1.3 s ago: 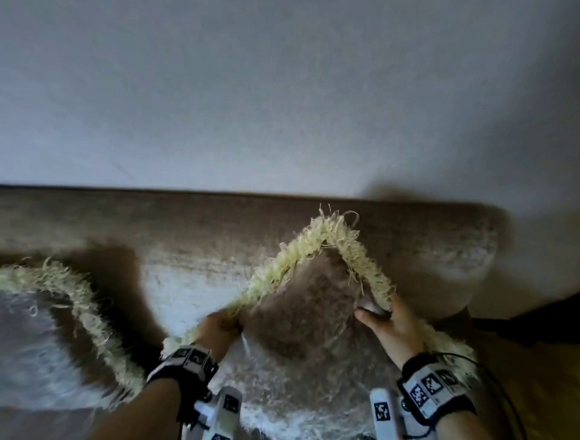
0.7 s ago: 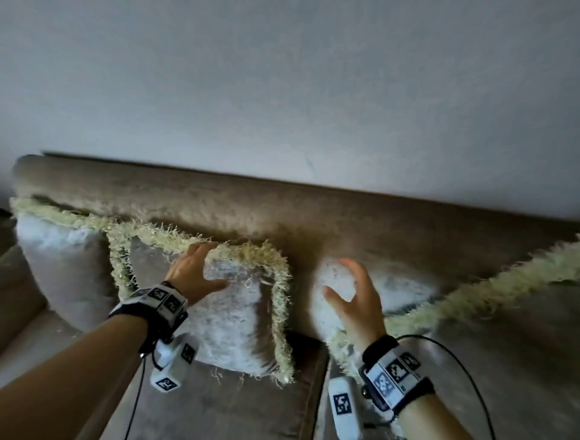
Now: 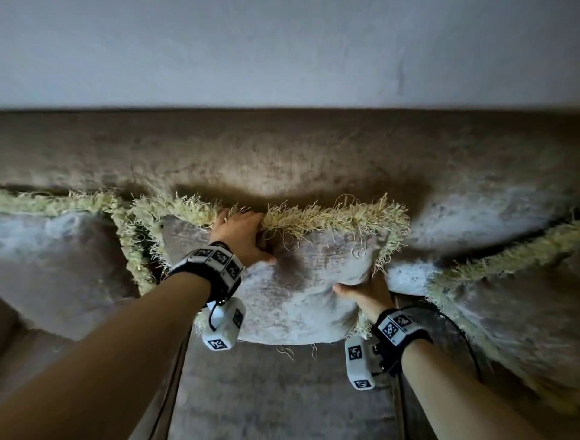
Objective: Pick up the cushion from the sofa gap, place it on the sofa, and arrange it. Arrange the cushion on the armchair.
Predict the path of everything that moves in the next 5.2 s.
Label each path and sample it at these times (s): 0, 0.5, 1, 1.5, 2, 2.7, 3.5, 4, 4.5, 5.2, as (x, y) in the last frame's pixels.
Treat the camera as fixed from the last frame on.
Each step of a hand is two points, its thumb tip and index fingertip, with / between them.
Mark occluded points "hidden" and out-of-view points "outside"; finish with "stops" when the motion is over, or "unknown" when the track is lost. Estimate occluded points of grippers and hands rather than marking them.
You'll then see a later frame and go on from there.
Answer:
grey velvet fringed cushion: (285, 277) (279, 276) (309, 293) (309, 293) (309, 293) (309, 293) hidden hidden hidden hidden
grey velvet fringed cushion: (59, 268) (59, 268) (59, 268) (55, 267) (56, 270) (22, 248) outside hidden hidden hidden
left hand: (280, 256)/(265, 221) (210, 264)/(200, 258) (213, 248)/(207, 219) (37, 242)/(42, 190) (13, 246)/(0, 230) outside outside unknown
right hand: (333, 289)/(347, 280) (326, 224)/(344, 196) (328, 222)/(353, 192) (85, 274)/(127, 254) (91, 283)/(90, 292) (63, 224)/(96, 212) outside unknown

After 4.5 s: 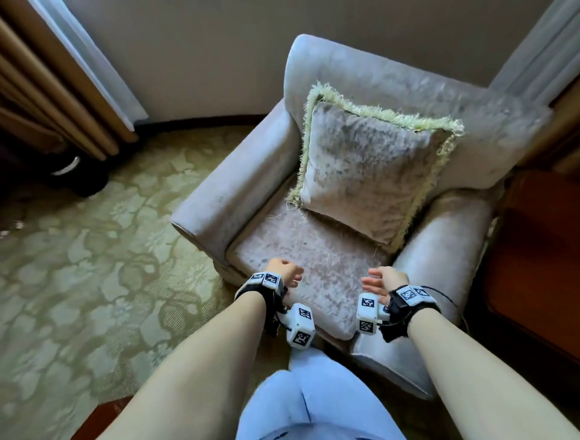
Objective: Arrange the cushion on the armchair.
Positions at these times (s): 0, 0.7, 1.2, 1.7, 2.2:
grey velvet fringed cushion: (370, 171) (370, 171) (361, 180) (365, 163) (348, 180)
left hand: (299, 272)/(300, 273) (354, 118)/(344, 127) (363, 148)/(359, 128) (337, 122)/(333, 119) (325, 146)/(326, 135)
right hand: (372, 273)/(365, 276) (396, 189)/(393, 199) (396, 174)/(410, 184) (397, 122)/(413, 134) (379, 145)/(396, 145)

